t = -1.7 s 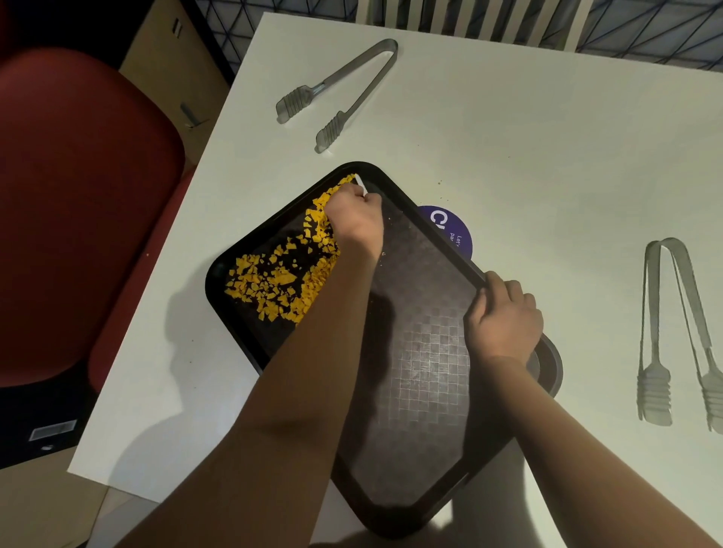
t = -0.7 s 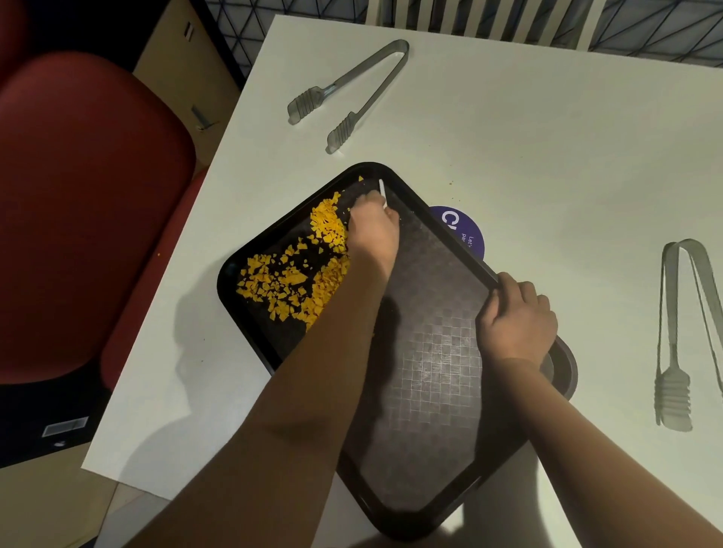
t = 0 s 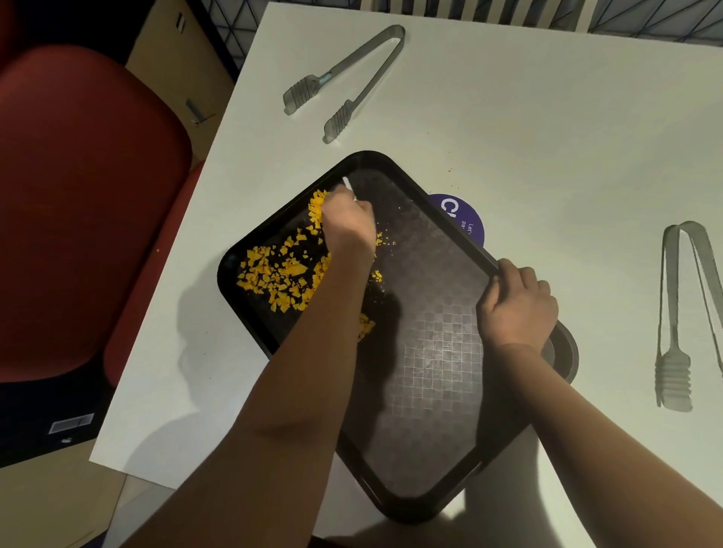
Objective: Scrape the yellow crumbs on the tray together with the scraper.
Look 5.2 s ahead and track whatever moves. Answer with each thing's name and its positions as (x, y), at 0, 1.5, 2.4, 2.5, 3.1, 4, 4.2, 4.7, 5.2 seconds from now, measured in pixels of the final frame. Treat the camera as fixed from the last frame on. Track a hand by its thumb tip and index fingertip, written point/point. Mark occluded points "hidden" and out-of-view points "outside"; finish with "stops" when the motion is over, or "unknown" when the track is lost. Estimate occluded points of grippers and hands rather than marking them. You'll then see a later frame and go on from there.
dark brown plastic tray: (396, 331) (394, 330) (397, 327) (397, 327) (397, 323) (389, 318) stops
small white scraper: (349, 189) (361, 210) (343, 232) (340, 230) (381, 278) (410, 339) (370, 310) (358, 390) (356, 356)
pile of yellow crumbs: (303, 260) (305, 265) (298, 264) (296, 265) (310, 279) (307, 281) (301, 272) (297, 289) (296, 289)
left hand: (352, 201)/(350, 201) (364, 224)/(363, 223) (343, 249)/(341, 244) (339, 246)/(340, 242) (383, 306)/(378, 300) (382, 357)/(389, 347) (348, 327)/(357, 315) (338, 391)/(343, 384) (336, 366)/(339, 359)
right hand: (500, 281)/(503, 268) (500, 279)/(501, 265) (501, 279)/(504, 265) (500, 279)/(504, 265) (501, 278)/(506, 265) (447, 370)/(474, 347) (445, 383)/(472, 361) (471, 436)/(520, 420) (491, 442)/(531, 421)

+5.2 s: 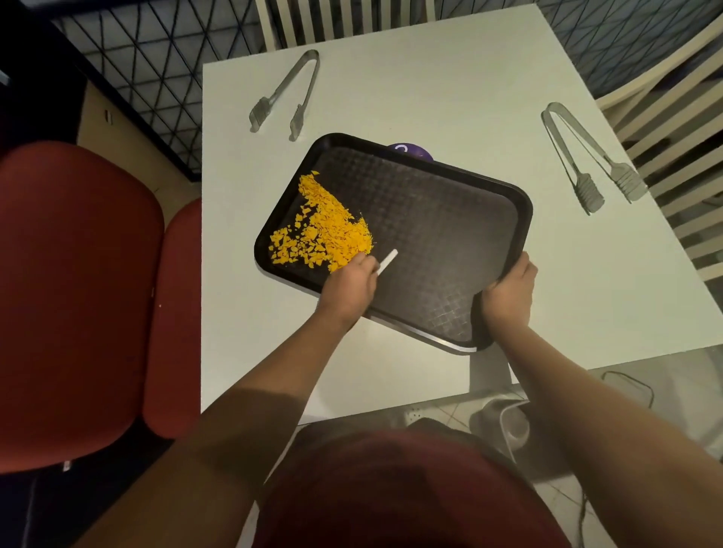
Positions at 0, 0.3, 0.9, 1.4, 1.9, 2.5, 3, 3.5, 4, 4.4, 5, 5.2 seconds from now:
small white scraper: (385, 262) (392, 278) (355, 268) (362, 287) (352, 297) (394, 277) (404, 249) (362, 240) (376, 232) (365, 238) (356, 216) (358, 218)
left hand: (374, 274)/(373, 273) (376, 284)/(378, 284) (341, 273)/(346, 274) (346, 276)/(344, 283) (339, 283)/(337, 287) (378, 276)/(377, 280) (395, 260)/(393, 252) (356, 260)/(354, 251) (369, 251)/(367, 242) (361, 251)/(361, 241) (355, 237)/(354, 230) (364, 238)/(361, 230)
right hand: (501, 280)/(520, 255) (507, 274)/(526, 249) (509, 272)/(525, 248) (510, 274)/(525, 248) (510, 273)/(525, 249) (511, 275)/(525, 248) (511, 274)/(525, 249) (511, 275)/(524, 249) (509, 275)/(524, 249) (508, 274)/(520, 249) (508, 262)/(526, 231) (503, 253)/(526, 218)

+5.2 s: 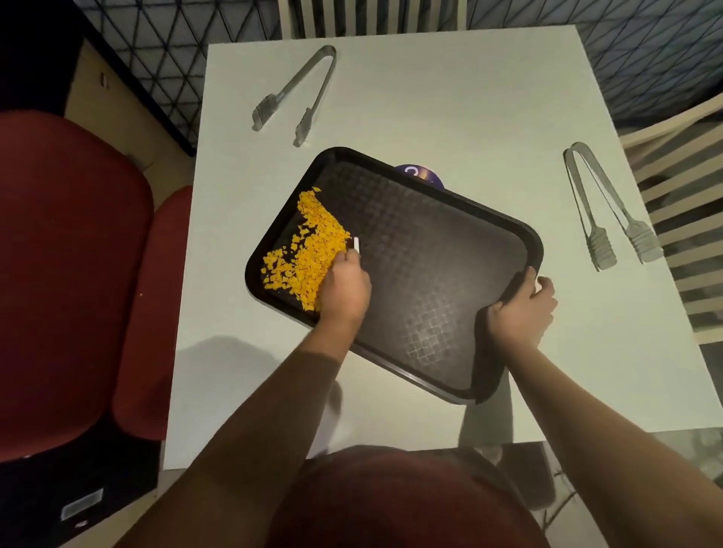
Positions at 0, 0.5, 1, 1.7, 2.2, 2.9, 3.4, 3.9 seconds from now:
dark brown plastic tray: (396, 268) (398, 272) (401, 275) (400, 279) (402, 281) (409, 280) stops
small white scraper: (356, 245) (336, 230) (336, 201) (329, 192) (312, 185) (307, 194) (300, 208) (305, 195)
left hand: (360, 267)/(358, 257) (336, 252)/(336, 245) (342, 212)/(342, 203) (315, 190)/(313, 194) (289, 189)/(297, 178) (291, 233)/(294, 224) (280, 247)/(284, 238) (284, 208)/(285, 205)
right hand: (503, 301)/(533, 268) (476, 235)/(490, 210) (471, 232)/(490, 207) stops

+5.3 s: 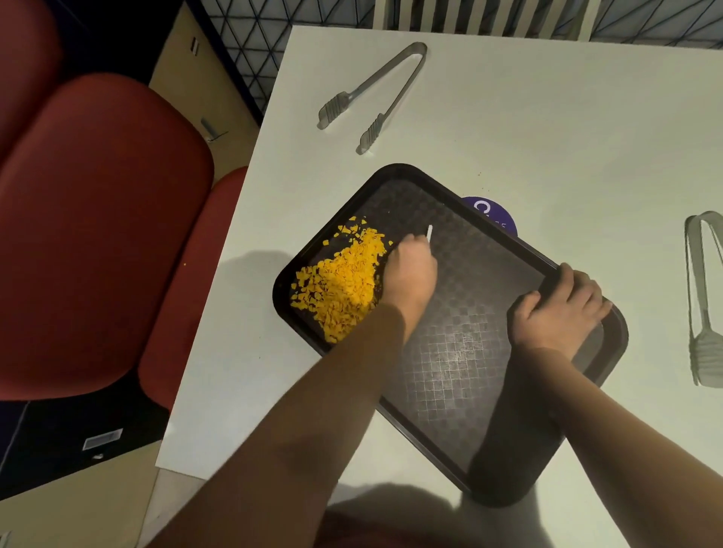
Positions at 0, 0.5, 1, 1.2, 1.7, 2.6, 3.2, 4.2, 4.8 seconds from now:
small white scraper: (429, 234) (353, 243) (372, 209) (346, 232) (372, 243) (424, 264) (387, 240) (385, 295) (397, 280)
pile of yellow crumbs: (341, 281) (322, 275) (328, 277) (318, 284) (325, 280) (337, 295) (329, 289) stops
left hand: (423, 248)/(419, 244) (358, 258)/(357, 258) (375, 227)/(374, 223) (346, 250)/(349, 247) (385, 229)/(371, 214) (425, 288)/(421, 266) (398, 264)/(385, 243) (380, 316)/(383, 294) (389, 301)/(391, 289)

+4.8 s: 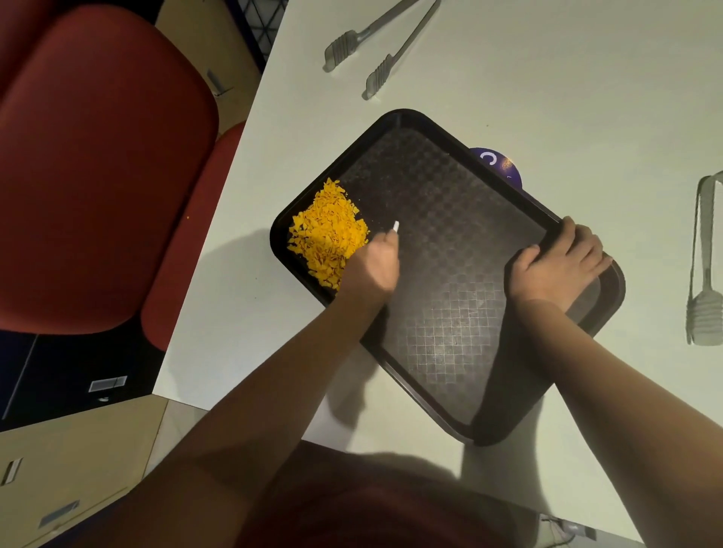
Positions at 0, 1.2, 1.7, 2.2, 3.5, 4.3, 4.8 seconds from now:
small white scraper: (395, 228) (391, 243) (391, 276) (400, 298) (369, 240) (401, 208) (415, 230)
left hand: (386, 247)/(390, 238) (381, 254)/(388, 235) (363, 278)/(375, 272) (378, 301)/(390, 291) (361, 259)/(365, 249) (390, 222)/(392, 216) (405, 249)/(407, 241)
right hand: (538, 248)/(573, 223) (546, 255)/(583, 230) (539, 369)/(583, 350) stops

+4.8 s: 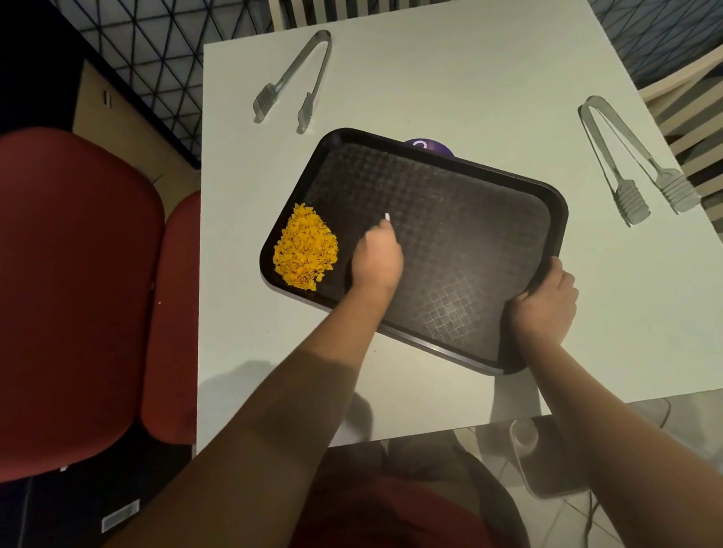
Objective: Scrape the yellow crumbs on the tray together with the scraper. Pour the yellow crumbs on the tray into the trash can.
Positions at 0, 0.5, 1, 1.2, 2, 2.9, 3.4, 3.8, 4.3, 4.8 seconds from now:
dark brown plastic tray: (416, 246) (416, 247) (415, 246) (414, 246) (424, 247) (421, 297) (488, 414) outside outside outside
small white scraper: (386, 218) (338, 224) (324, 203) (353, 223) (342, 286) (318, 287) (362, 339) (527, 425) (687, 532) (634, 496)
pile of yellow crumbs: (305, 247) (297, 245) (292, 243) (298, 246) (304, 247) (315, 219) (404, 279) (640, 380) outside (718, 494)
left hand: (385, 235)/(383, 230) (341, 241)/(340, 234) (330, 222)/(327, 218) (352, 235)/(348, 227) (333, 300)/(337, 307) (307, 306)/(317, 306) (350, 354)/(357, 354) (508, 435)/(506, 436) (673, 540)/(661, 539) (621, 497)/(614, 499)
right hand: (535, 288)/(560, 260) (533, 289)/(557, 259) (534, 289)/(556, 261) (536, 289)/(556, 260) (512, 198)/(511, 179) (561, 304)/(559, 308) (649, 478)/(644, 458) outside outside outside

